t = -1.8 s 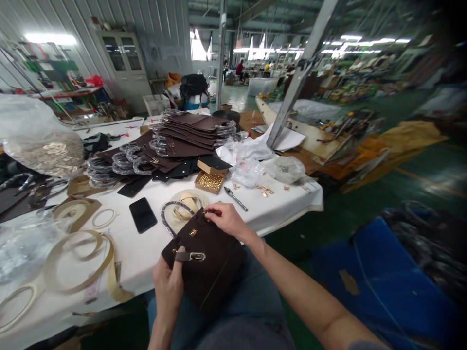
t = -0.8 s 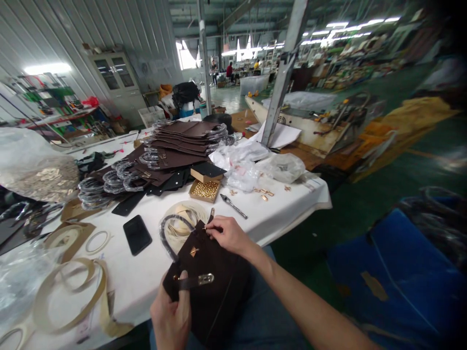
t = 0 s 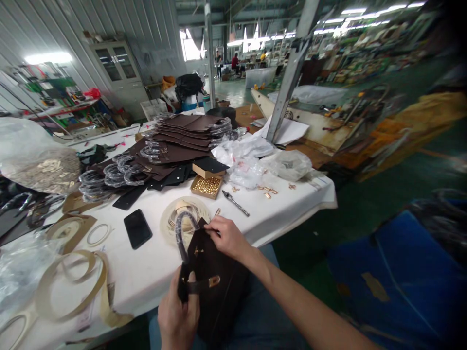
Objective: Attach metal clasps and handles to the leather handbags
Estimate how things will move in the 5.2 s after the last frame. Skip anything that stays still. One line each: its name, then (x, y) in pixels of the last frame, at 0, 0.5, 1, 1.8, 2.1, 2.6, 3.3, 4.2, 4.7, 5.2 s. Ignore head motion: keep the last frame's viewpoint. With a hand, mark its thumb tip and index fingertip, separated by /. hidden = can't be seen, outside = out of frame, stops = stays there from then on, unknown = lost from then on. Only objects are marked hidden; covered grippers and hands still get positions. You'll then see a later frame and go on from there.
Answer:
brown leather handbag panel with handle and gold clasps: (212, 278) (213, 280) (213, 282) (217, 281) (220, 282) (213, 288) (218, 289) (198, 290) (201, 294) (204, 291)
left hand: (189, 279)/(186, 268) (190, 281)/(186, 268) (193, 284)/(192, 270) (191, 286)/(188, 274) (193, 289)/(190, 275) (196, 293)/(194, 278) (198, 297)/(191, 285) (180, 296)/(174, 286) (190, 308)/(182, 292) (150, 269)/(146, 273)
right hand: (209, 230)/(203, 232) (209, 231)/(202, 235) (210, 233)/(202, 236) (209, 234)/(202, 237) (207, 235)/(199, 237) (208, 239)/(200, 242) (209, 240)/(201, 244) (202, 242)/(196, 240) (205, 247)/(201, 248) (207, 246)/(201, 247)

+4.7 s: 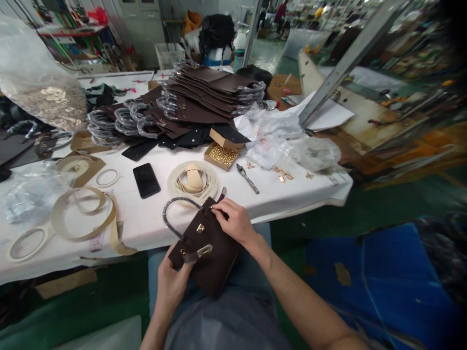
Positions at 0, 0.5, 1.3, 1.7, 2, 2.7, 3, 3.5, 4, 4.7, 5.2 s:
brown leather handbag panel with handle and gold clasps: (206, 247) (209, 246) (215, 250) (221, 251) (223, 254) (228, 256) (227, 258) (228, 258) (229, 261) (230, 266) (229, 266)
left hand: (194, 255)/(186, 242) (165, 217)/(158, 219) (211, 215)/(208, 222) (224, 216)/(220, 220) (223, 219)/(220, 224) (223, 221)/(220, 228) (224, 222)/(221, 228) (225, 225)/(222, 231) (224, 229)/(221, 233) (224, 233)/(220, 242) (222, 232)/(217, 242)
right hand: (216, 210)/(211, 210) (218, 210)/(212, 210) (222, 213)/(215, 210) (231, 217)/(223, 211) (234, 220)/(224, 214) (236, 221)/(229, 219) (238, 220)/(232, 220) (236, 221)/(231, 222) (237, 225)/(229, 226) (238, 228)/(234, 235) (237, 228)/(230, 231)

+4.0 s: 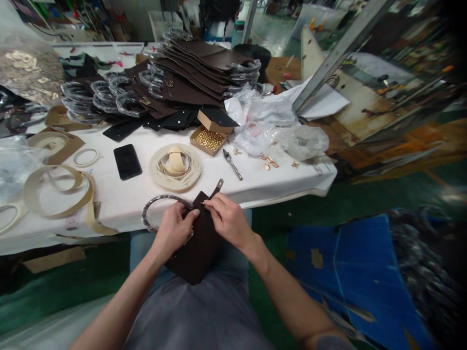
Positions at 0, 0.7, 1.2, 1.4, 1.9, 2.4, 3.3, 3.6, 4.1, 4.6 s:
left hand: (198, 210)/(196, 213) (198, 214)/(194, 222) (195, 212)/(189, 222) (193, 211)/(188, 218) (198, 215)/(196, 218) (196, 214)/(193, 220) (198, 216)/(200, 216) (201, 216)/(197, 221) (198, 218)/(199, 219) (200, 219)/(196, 226)
right hand: (210, 206)/(202, 207) (212, 209)/(207, 216) (208, 209)/(201, 211) (213, 207)/(205, 207) (212, 211)/(202, 213) (209, 212)/(200, 212) (211, 212)/(202, 212) (210, 214)/(202, 215) (210, 212)/(203, 213) (210, 215)/(202, 217)

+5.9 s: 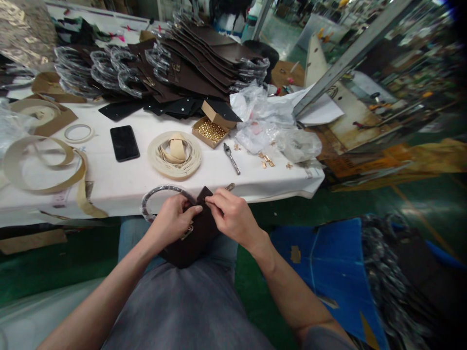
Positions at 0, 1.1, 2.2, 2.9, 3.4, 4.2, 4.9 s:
brown leather handbag panel with handle and gold clasps: (193, 232) (180, 229) (170, 218) (181, 223) (182, 230) stops
left hand: (203, 207)/(194, 215) (204, 225)/(211, 231) (182, 208)/(188, 211) (191, 205)/(189, 212) (191, 209)/(186, 218) (190, 211)/(189, 214) (194, 215)/(192, 221)
right hand: (212, 204)/(205, 204) (225, 223)/(217, 219) (206, 209)/(197, 203) (204, 204)/(195, 205) (200, 208)/(197, 216) (203, 209)/(195, 210) (204, 209)/(199, 216)

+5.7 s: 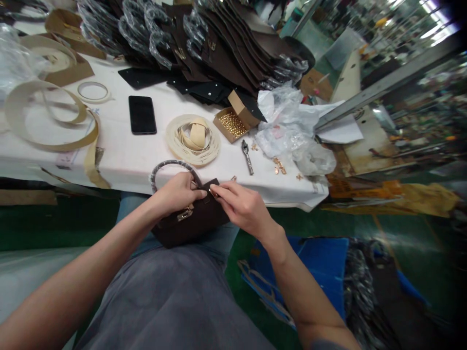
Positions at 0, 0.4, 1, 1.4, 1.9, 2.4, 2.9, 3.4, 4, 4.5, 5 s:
brown leather handbag panel with handle and gold clasps: (193, 215) (193, 213) (194, 215) (192, 216) (192, 211) (186, 214) (182, 211) (180, 180) (177, 179) (172, 181) (161, 188)
left hand: (210, 196)/(197, 197) (210, 190)/(194, 188) (210, 191)/(191, 190) (209, 195)/(195, 193) (213, 187)/(201, 190) (207, 190)/(196, 188) (204, 173)/(194, 185) (179, 168)/(180, 157) (143, 180)/(143, 161) (138, 173)/(143, 163) (123, 178)/(134, 167)
right hand: (224, 198)/(211, 188) (221, 196)/(211, 194) (218, 194)/(209, 194) (214, 200)/(207, 200) (212, 193)/(229, 175) (203, 202)/(205, 189) (195, 192)/(200, 186) (194, 174)/(194, 167) (206, 161)/(203, 156) (198, 162)/(201, 159) (189, 162)/(197, 164)

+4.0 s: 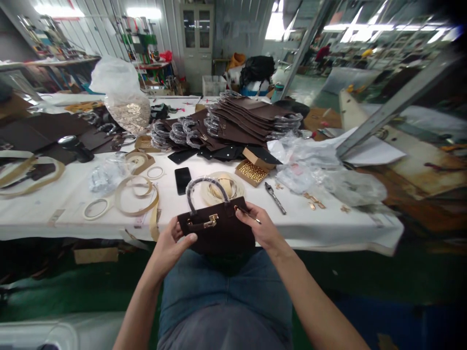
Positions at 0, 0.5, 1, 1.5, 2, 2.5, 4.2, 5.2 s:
brown leather handbag panel with handle and gold clasps: (217, 229) (214, 232) (207, 238) (210, 239) (212, 233) (246, 232) (360, 280) (245, 226)
left hand: (195, 233)/(192, 218) (192, 228)/(191, 219) (184, 233)/(187, 224) (189, 241)/(179, 214) (191, 231)/(188, 217) (230, 243)/(237, 226) (227, 197)/(219, 154) (215, 180)/(213, 194)
right hand: (237, 212)/(233, 207) (231, 214)/(233, 210) (224, 214)/(230, 215) (229, 213)/(232, 210) (209, 252)/(216, 247) (238, 242)/(241, 230) unknown

